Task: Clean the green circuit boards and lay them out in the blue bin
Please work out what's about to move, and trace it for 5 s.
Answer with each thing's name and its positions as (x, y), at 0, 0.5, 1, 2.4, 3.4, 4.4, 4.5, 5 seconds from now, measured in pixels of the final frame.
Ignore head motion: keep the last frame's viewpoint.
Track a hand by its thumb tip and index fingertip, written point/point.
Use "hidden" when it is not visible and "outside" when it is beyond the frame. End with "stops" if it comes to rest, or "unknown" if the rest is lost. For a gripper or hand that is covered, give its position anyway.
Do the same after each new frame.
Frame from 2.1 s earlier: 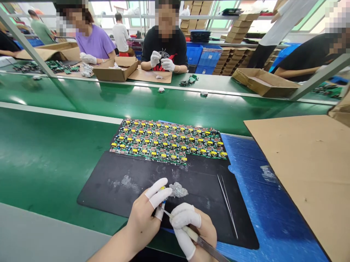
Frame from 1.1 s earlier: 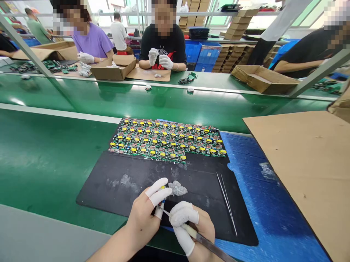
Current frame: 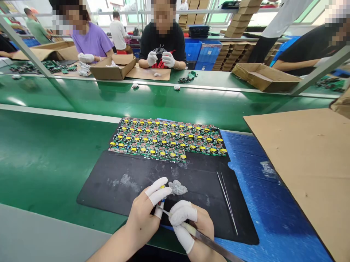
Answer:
small green circuit board with grey putty: (162, 197) (162, 197) (163, 197) (165, 200) (167, 201) (172, 204) (172, 212) (174, 222)
flat metal scraper with taped grip: (198, 235) (198, 236) (196, 238) (194, 238) (188, 243) (213, 238) (227, 234) (224, 229)
left hand: (157, 196)/(170, 190) (156, 196)/(170, 189) (156, 197)/(170, 190) (166, 206)/(166, 189) (163, 205)/(165, 188) (161, 208)/(175, 209) (166, 219)/(178, 220) (167, 220)/(180, 209)
right hand: (175, 217)/(173, 227) (176, 218)/(173, 227) (177, 222)/(174, 230) (178, 219)/(174, 221) (177, 217)/(170, 213) (196, 217)/(196, 222) (205, 217)/(202, 221) (203, 221)/(200, 222)

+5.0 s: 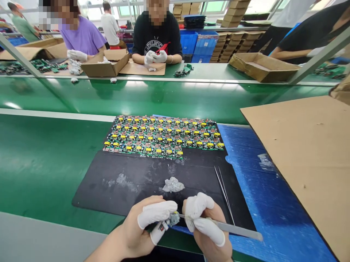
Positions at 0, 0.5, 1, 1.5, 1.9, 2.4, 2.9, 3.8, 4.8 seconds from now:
small green circuit board with grey putty: (170, 221) (174, 233) (174, 236) (172, 230) (172, 230) (174, 232) (158, 200) (154, 193) (163, 197)
flat metal scraper with taped grip: (220, 226) (215, 219) (211, 216) (215, 218) (211, 214) (204, 211) (211, 226) (203, 225) (187, 216)
left hand: (164, 218)/(175, 207) (166, 233)/(174, 224) (162, 236)/(173, 238) (165, 234)/(170, 220) (166, 237)/(172, 220) (167, 236)/(174, 221) (152, 200)/(160, 181) (147, 183)/(158, 177) (160, 205)/(165, 190)
right hand: (198, 219)/(196, 220) (197, 220)/(197, 219) (196, 223)/(194, 220) (194, 218)/(194, 217) (190, 216)/(190, 215) (198, 216)/(199, 214) (190, 193)/(186, 199) (178, 201)/(175, 203) (168, 195)/(164, 191)

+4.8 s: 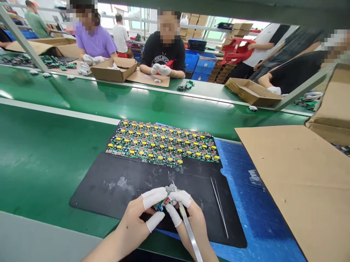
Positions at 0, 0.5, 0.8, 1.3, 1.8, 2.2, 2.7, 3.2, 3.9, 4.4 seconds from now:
small green circuit board with grey putty: (164, 202) (160, 203) (155, 194) (158, 178) (161, 170) (164, 180) (164, 185) (156, 166) stops
flat metal scraper with taped grip: (186, 222) (189, 225) (182, 225) (210, 232) (189, 196) (187, 195) (184, 192) (191, 202) (210, 213) (219, 213)
left hand: (160, 210)/(166, 195) (161, 211)/(159, 192) (157, 195)/(153, 181) (161, 183)/(158, 163) (162, 184)/(162, 158) (164, 193)/(165, 168) (161, 193)/(167, 171) (157, 176)/(155, 155) (156, 175)/(157, 156) (157, 172)/(157, 155)
right hand: (168, 201)/(165, 197) (174, 200)/(169, 200) (179, 197)/(172, 188) (193, 186)/(184, 171) (172, 179)/(169, 166) (172, 184)/(169, 174) (173, 177)/(167, 175) (182, 184)/(173, 180) (216, 195)/(199, 188) (222, 196)/(220, 180)

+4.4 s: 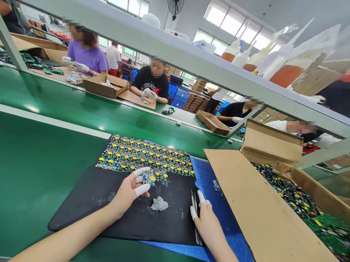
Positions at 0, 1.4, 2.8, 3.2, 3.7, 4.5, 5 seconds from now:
small green circuit board with grey putty: (149, 178) (157, 195) (157, 191) (159, 195) (161, 197) (155, 189) (155, 190)
flat metal scraper with taped grip: (195, 217) (209, 190) stops
long metal tweezers: (198, 215) (211, 190) stops
left hand: (153, 182)/(150, 169) (153, 198)/(159, 180) (153, 201)/(158, 179) (155, 202)/(163, 183) (151, 198)/(162, 182) (149, 195)/(156, 177) (149, 193)/(157, 179)
right hand: (196, 204)/(195, 191) (163, 188)/(149, 186) (163, 188)/(153, 195) (158, 187)/(147, 194) (157, 192)/(150, 187) (158, 192)/(156, 179) (159, 188)/(155, 186)

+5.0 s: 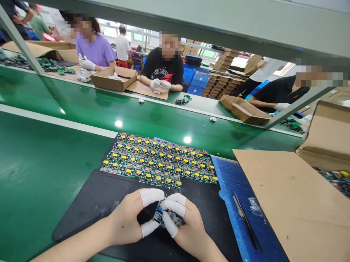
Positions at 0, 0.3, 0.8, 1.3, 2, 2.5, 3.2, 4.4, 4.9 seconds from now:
small green circuit board with grey putty: (161, 212) (162, 214) (160, 210) (162, 212) (161, 211) (160, 209) (161, 211) (155, 196) (156, 194)
left hand: (154, 213)/(164, 197) (153, 215)/(164, 197) (153, 208)/(163, 196) (154, 214)/(163, 196) (154, 217)/(162, 196) (153, 215)/(161, 194) (155, 220)/(162, 196) (155, 207)/(156, 181) (156, 207)/(156, 179)
right hand: (167, 207)/(160, 207) (169, 205)/(166, 211) (166, 204)/(161, 205) (169, 205)/(165, 210) (168, 206)/(162, 210) (168, 204)/(161, 202) (171, 205)/(168, 211) (174, 202)/(167, 192) (175, 227)/(160, 207)

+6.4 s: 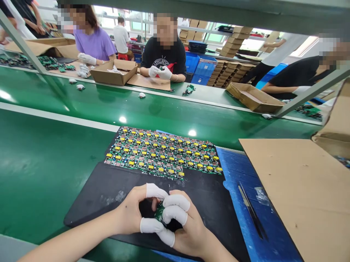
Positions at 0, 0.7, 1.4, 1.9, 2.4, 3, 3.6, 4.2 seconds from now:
small green circuit board with grey putty: (160, 212) (161, 210) (163, 199) (162, 207) (165, 198) (162, 205) (166, 205) (166, 208)
left hand: (164, 229)/(168, 199) (162, 220)/(169, 198) (161, 193)/(169, 186) (159, 211)/(166, 190) (157, 198)/(159, 186) (154, 192)/(163, 190) (160, 200)/(160, 193) (158, 203)/(158, 195)
right hand: (160, 217)/(164, 223) (167, 211)/(162, 210) (162, 200)/(159, 184) (162, 208)/(162, 195) (166, 195)/(164, 189) (158, 205)/(158, 190) (159, 209)/(160, 190) (160, 217)/(161, 194)

